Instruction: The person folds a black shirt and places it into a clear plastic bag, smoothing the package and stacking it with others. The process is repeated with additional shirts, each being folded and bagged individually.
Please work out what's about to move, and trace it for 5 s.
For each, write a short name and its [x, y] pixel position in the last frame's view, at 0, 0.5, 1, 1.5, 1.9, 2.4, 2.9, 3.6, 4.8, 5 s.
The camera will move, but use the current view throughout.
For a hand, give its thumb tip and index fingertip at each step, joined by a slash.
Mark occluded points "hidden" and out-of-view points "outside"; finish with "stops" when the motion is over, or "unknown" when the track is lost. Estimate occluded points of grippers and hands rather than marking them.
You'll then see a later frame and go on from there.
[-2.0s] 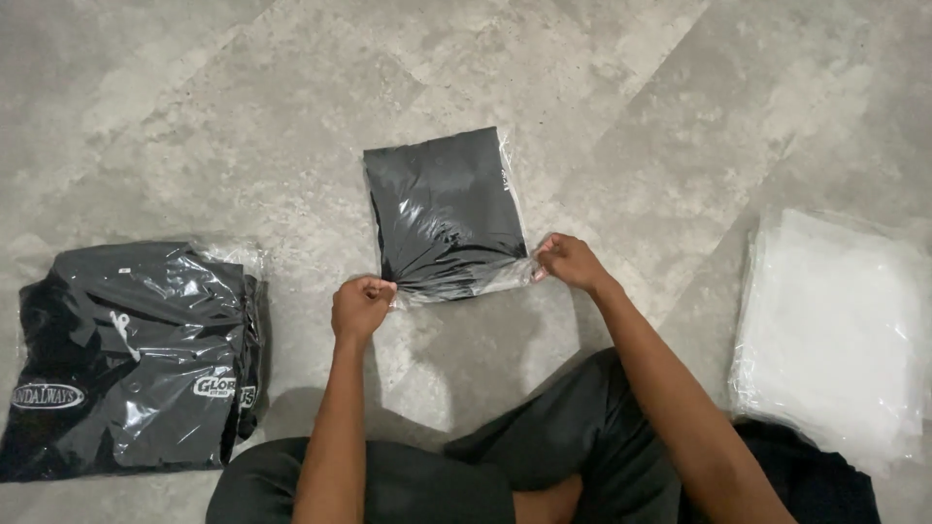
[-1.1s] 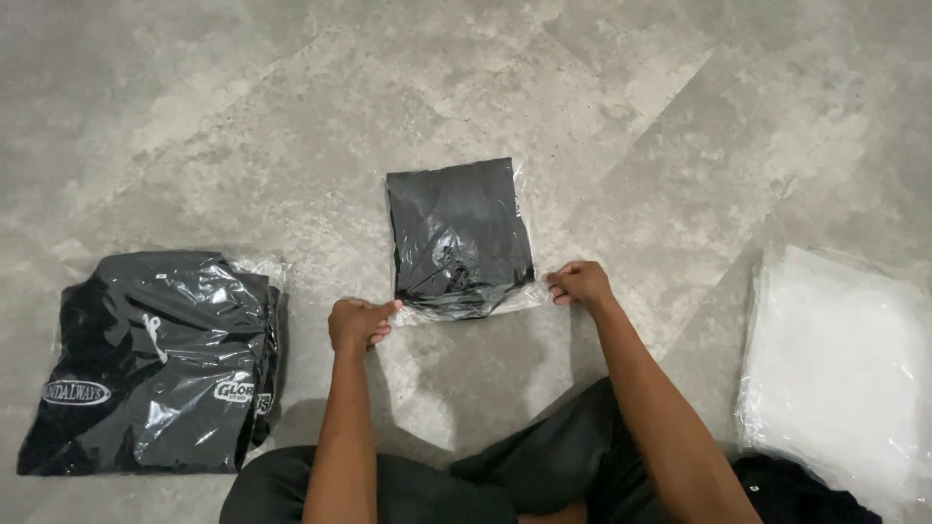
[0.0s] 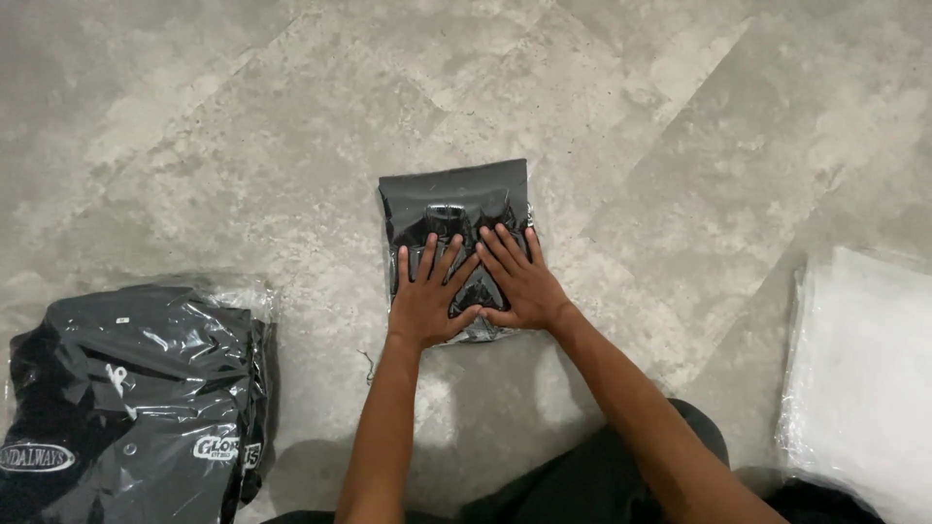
black shirt in clear plastic bag: [457, 250] [459, 251] [457, 251] [458, 251] [461, 252] [466, 254] [455, 270] [490, 322] [473, 330] [472, 329]
left hand: [481, 306]/[478, 254] [483, 305]/[478, 254] [482, 305]/[478, 253] [483, 305]/[479, 254] [481, 301]/[478, 252] [519, 346]/[529, 333] [511, 324]/[518, 316] [464, 284]/[455, 253] [468, 326]/[457, 285] [469, 326]/[459, 285]
right hand: [474, 310]/[472, 246] [479, 305]/[475, 244] [478, 305]/[474, 243] [477, 305]/[473, 243] [478, 298]/[472, 240] [478, 193]/[482, 155] [494, 243]/[483, 219] [582, 376]/[552, 381] [474, 324]/[484, 276] [474, 325]/[484, 276]

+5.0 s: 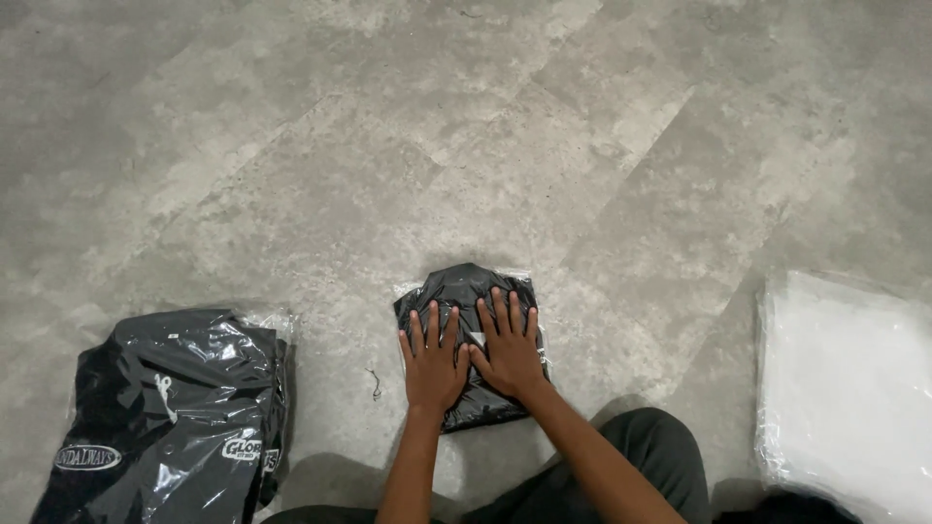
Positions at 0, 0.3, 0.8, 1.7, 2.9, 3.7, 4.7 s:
black shirt in clear plastic bag: [469, 348] [471, 348] [473, 342] [431, 349] [194, 407] [151, 431] [160, 355]
left hand: [465, 345]/[456, 308] [467, 345]/[455, 309] [413, 341]/[383, 335] [363, 339]/[354, 348] [98, 406]/[97, 423] outside/[62, 500] [99, 454]/[47, 503]
right hand: [470, 345]/[478, 301] [470, 345]/[478, 300] [525, 323]/[557, 299] [471, 345]/[481, 342] [221, 396]/[243, 367] [172, 440]/[271, 385] [305, 367]/[333, 356]

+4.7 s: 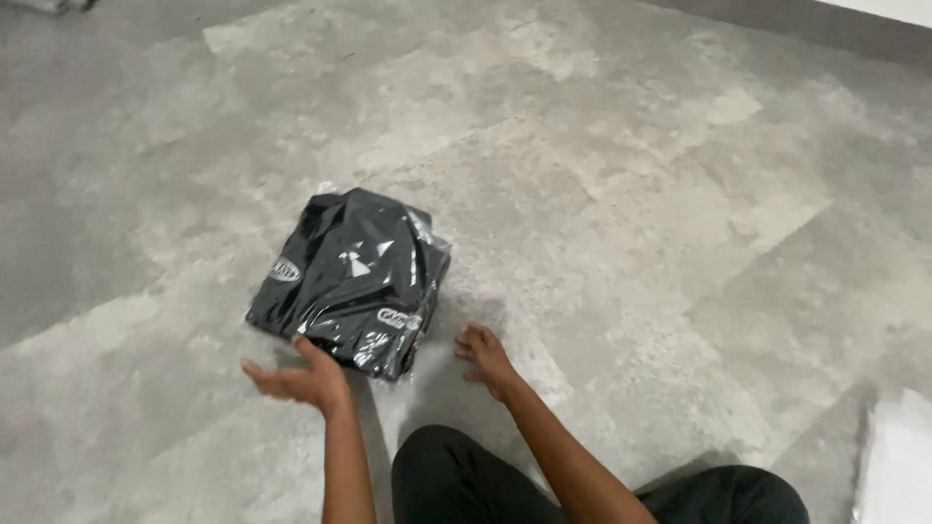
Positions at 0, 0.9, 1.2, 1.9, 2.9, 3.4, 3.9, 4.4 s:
left hand: [293, 338]/[244, 362] outside/[860, 521] outside outside outside outside outside outside
right hand: [463, 326]/[471, 327] outside/[860, 508] outside outside outside outside outside outside

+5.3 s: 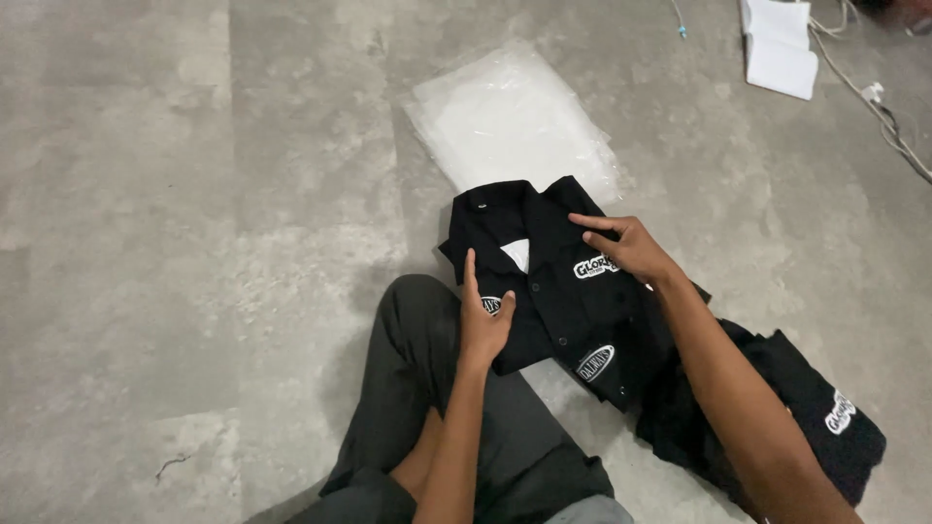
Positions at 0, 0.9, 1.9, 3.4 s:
folded black collared shirt: [542, 272] [140, 330] [154, 337] [168, 324]
left hand: [510, 294]/[467, 246] [131, 364]/[52, 340] [173, 342]/[120, 330] [505, 235]/[496, 211]
right hand: [585, 235]/[574, 212] [193, 273]/[158, 247] [180, 334]/[149, 294] [495, 208]/[497, 203]

